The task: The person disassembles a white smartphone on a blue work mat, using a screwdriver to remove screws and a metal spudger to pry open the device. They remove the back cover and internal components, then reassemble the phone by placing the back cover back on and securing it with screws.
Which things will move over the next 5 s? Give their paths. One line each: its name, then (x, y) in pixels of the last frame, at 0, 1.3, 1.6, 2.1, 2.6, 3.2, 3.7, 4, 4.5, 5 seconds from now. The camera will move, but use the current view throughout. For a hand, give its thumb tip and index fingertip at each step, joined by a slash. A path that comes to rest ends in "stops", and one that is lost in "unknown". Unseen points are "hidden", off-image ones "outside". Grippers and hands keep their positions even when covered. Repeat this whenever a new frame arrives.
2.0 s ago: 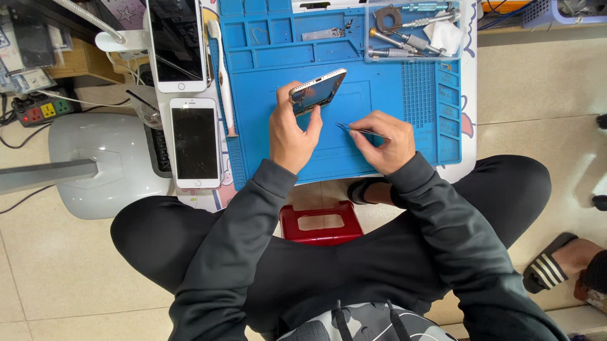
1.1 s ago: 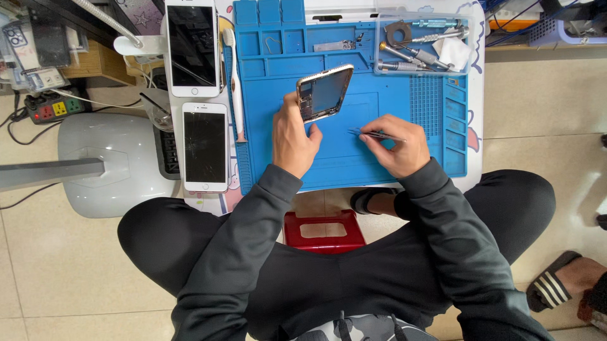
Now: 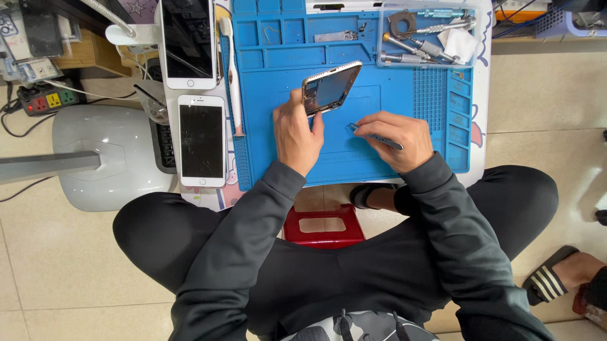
curved metal tweezers: (378, 137) (376, 141) (375, 140) (376, 138) (376, 140) (377, 133) (369, 119) (365, 119) stops
right hand: (360, 129)/(357, 135) (362, 135)/(357, 140) (360, 133)/(356, 137) (363, 132)/(358, 138) (364, 133)/(358, 139) (362, 129)/(358, 132) (352, 112)/(348, 111) (349, 114)/(345, 112) stops

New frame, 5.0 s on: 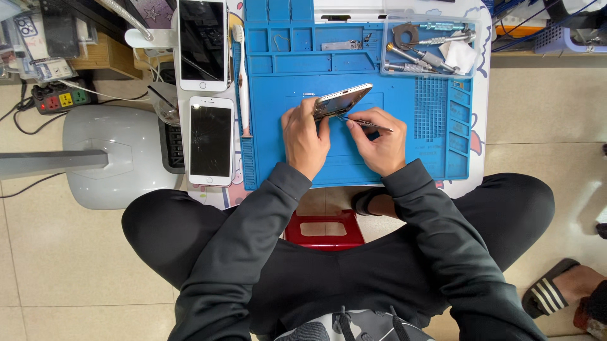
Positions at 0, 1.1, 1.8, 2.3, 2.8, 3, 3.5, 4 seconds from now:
opened phone housing: (341, 101) (338, 98) (334, 98) (340, 97) (348, 95) (354, 107) (358, 106) (358, 106)
curved metal tweezers: (366, 124) (367, 125) (360, 125) (393, 138) (426, 122) (430, 120) stops
left hand: (325, 116)/(321, 102) (325, 117)/(318, 102) (323, 116)/(317, 102) (328, 115)/(324, 105) (335, 116)/(328, 109) (336, 122)/(333, 116) (338, 121)/(337, 119) (340, 118)/(339, 116)
right hand: (350, 119)/(348, 117) (348, 119)/(346, 119) (350, 120)/(349, 117) (378, 133)/(373, 131) (419, 129)/(416, 114) (440, 94)/(440, 88) (440, 64)/(446, 59) (441, 64)/(448, 58)

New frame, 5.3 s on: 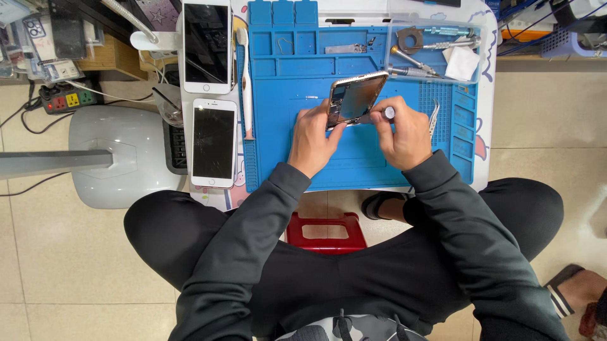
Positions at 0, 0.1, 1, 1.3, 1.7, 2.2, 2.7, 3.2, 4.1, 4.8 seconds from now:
gray-handled precision screwdriver: (381, 114) (380, 114) (373, 118) (373, 118) (372, 119) (365, 121) (360, 119) (361, 113) (362, 113) (364, 108)
right hand: (375, 111)/(376, 113) (374, 112)/(375, 113) (368, 115)/(370, 117) (367, 115)/(369, 117) (366, 116)/(368, 118) (359, 118)/(365, 120) (354, 118)/(361, 115) (361, 112)/(359, 104) (360, 112)/(359, 108) (364, 107)/(364, 103)

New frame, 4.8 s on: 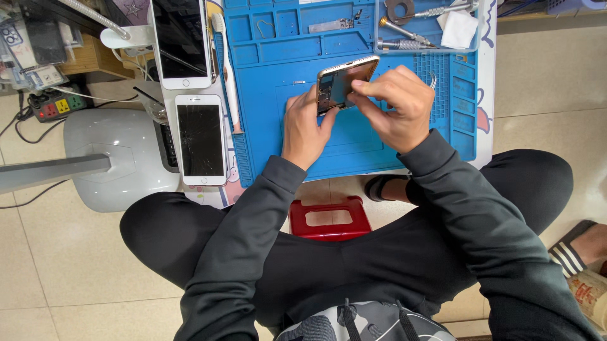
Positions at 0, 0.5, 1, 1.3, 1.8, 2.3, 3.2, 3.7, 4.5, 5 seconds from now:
opened phone housing: (345, 83) (345, 81) (346, 83) (344, 82) (337, 71) (303, 62) (335, 101) (381, 137) (350, 132) (349, 137)
gray-handled precision screwdriver: (353, 91) (351, 94) (354, 91) (353, 92) (468, 38) (442, 19) (431, 32) stops
left hand: (336, 106)/(333, 96) (336, 106)/(332, 92) (336, 107)/(333, 94) (336, 105)/(333, 93) (341, 106)/(332, 83) (338, 104)/(318, 81) (373, 144)/(351, 118) (362, 134)/(348, 117) (341, 136)/(331, 119) (338, 135)/(324, 128)
right hand: (354, 89)/(353, 84) (350, 96)/(350, 92) (355, 90)/(351, 88) (354, 90)/(352, 89) (477, 20)/(485, 10) (453, 28)/(451, 18) (383, 105)/(376, 104) (393, 90)/(395, 83) (368, 99)/(366, 86) (361, 102)/(361, 87)

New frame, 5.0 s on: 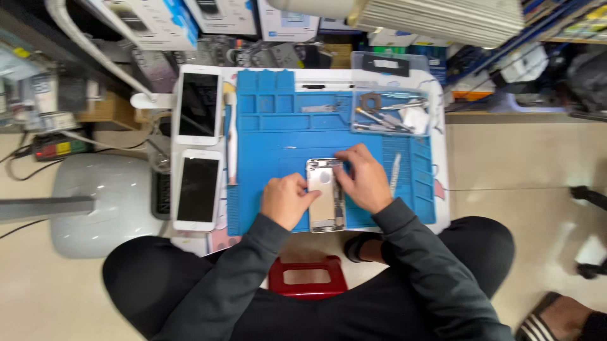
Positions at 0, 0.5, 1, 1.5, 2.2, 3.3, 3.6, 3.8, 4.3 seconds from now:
silver precision screwdriver: (402, 105) (402, 105) (407, 107) (410, 148) (383, 157) (366, 162) (377, 162) (378, 164) (388, 149)
left hand: (317, 193)/(305, 186) (309, 196)/(295, 208) (275, 150)/(271, 147) (275, 148)/(273, 149) (301, 151)/(297, 155) (318, 169)/(328, 169) (319, 169)/(328, 172) (321, 168)/(328, 170) (322, 167)/(328, 163)
right hand: (337, 168)/(337, 156) (397, 115)/(394, 105) (417, 110)/(417, 102) (399, 146)/(402, 140) (372, 161)/(374, 158) (359, 168)/(363, 167) (365, 167)/(361, 164) (364, 162)/(360, 163) (365, 144)/(368, 146)

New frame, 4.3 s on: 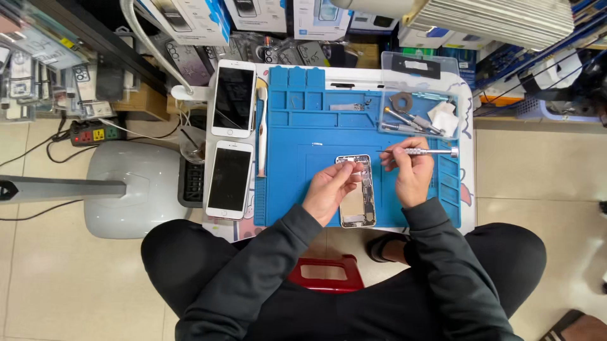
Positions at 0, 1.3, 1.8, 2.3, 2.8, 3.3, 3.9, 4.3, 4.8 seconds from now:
silver precision screwdriver: (422, 152) (405, 184) (402, 185) (407, 181) (405, 175) (402, 174) (377, 149) (367, 149) (362, 152)
left hand: (351, 166)/(357, 162) (350, 171)/(357, 168) (351, 169)/(361, 167) (358, 171)/(364, 166) (366, 179)/(365, 175) (367, 180)/(363, 172) (344, 190)/(333, 161) stops
right hand: (397, 145)/(400, 148) (385, 175)/(381, 177) (384, 176)/(381, 177) (388, 172)/(383, 175) (399, 168)/(392, 173) (397, 168)/(389, 171) (356, 148)/(359, 154) (348, 151)/(352, 156) (347, 153)/(351, 156)

